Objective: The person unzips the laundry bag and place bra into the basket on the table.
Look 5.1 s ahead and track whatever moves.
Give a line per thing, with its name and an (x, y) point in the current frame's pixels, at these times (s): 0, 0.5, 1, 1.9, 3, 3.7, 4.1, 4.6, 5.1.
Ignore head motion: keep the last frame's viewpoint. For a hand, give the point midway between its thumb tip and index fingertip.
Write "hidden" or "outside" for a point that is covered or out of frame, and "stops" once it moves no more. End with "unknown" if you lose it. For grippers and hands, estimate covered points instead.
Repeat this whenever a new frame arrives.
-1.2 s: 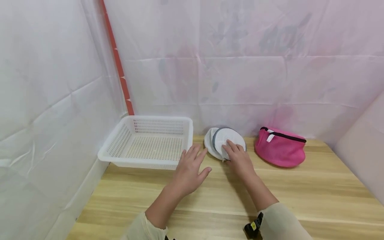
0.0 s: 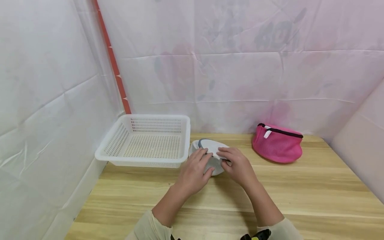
white mesh laundry bag: (211, 156) (212, 165) (212, 165) (210, 162) stops
right hand: (226, 159) (226, 163) (224, 164) (220, 165) (229, 157) (219, 163) (223, 161) (227, 159) (218, 163)

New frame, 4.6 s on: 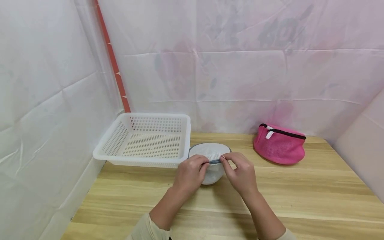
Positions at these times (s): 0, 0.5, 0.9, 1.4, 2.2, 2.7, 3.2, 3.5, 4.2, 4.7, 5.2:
left hand: (215, 165) (218, 165) (217, 167) (215, 165) (217, 170) (215, 172) (212, 171) (214, 171) (217, 174) (214, 172) (214, 171)
right hand: (229, 160) (219, 165) (219, 166) (225, 165) (218, 173) (221, 173) (223, 171) (222, 172) (219, 174) (227, 168) (223, 172)

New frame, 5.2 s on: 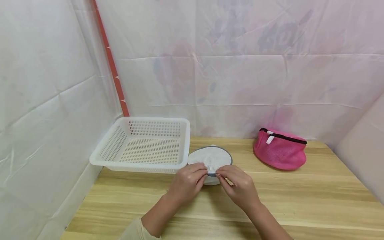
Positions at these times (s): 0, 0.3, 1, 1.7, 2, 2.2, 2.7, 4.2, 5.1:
white mesh laundry bag: (210, 165) (208, 165) (208, 165) (209, 166) (209, 166) (209, 166) (210, 166) (217, 172) (216, 174)

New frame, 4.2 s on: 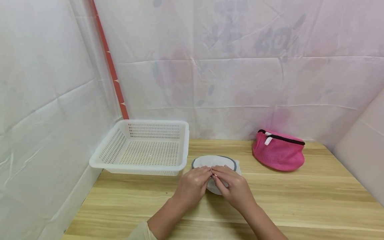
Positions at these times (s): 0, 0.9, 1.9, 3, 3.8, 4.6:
right hand: (219, 178) (227, 173) (219, 178) (219, 178) (221, 177) (222, 175)

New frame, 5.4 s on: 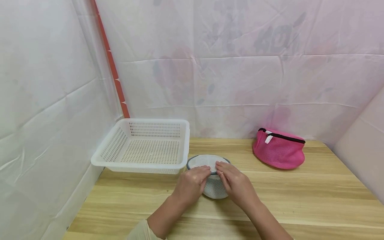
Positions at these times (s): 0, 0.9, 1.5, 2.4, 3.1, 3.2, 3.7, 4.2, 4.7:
white mesh laundry bag: (211, 175) (213, 176) (212, 179) (213, 179) (213, 181) stops

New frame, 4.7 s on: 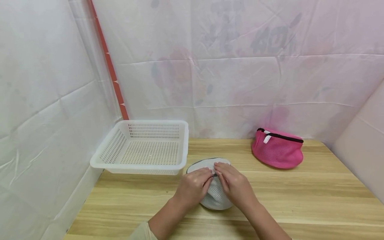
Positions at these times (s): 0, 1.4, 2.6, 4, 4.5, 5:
black bra: hidden hidden hidden (212, 177) (212, 177) (217, 185)
left hand: (219, 179) (218, 176) (218, 178) (228, 187) (230, 199) (221, 187)
right hand: (221, 172) (219, 174) (232, 165) (245, 161) (233, 167) (235, 169)

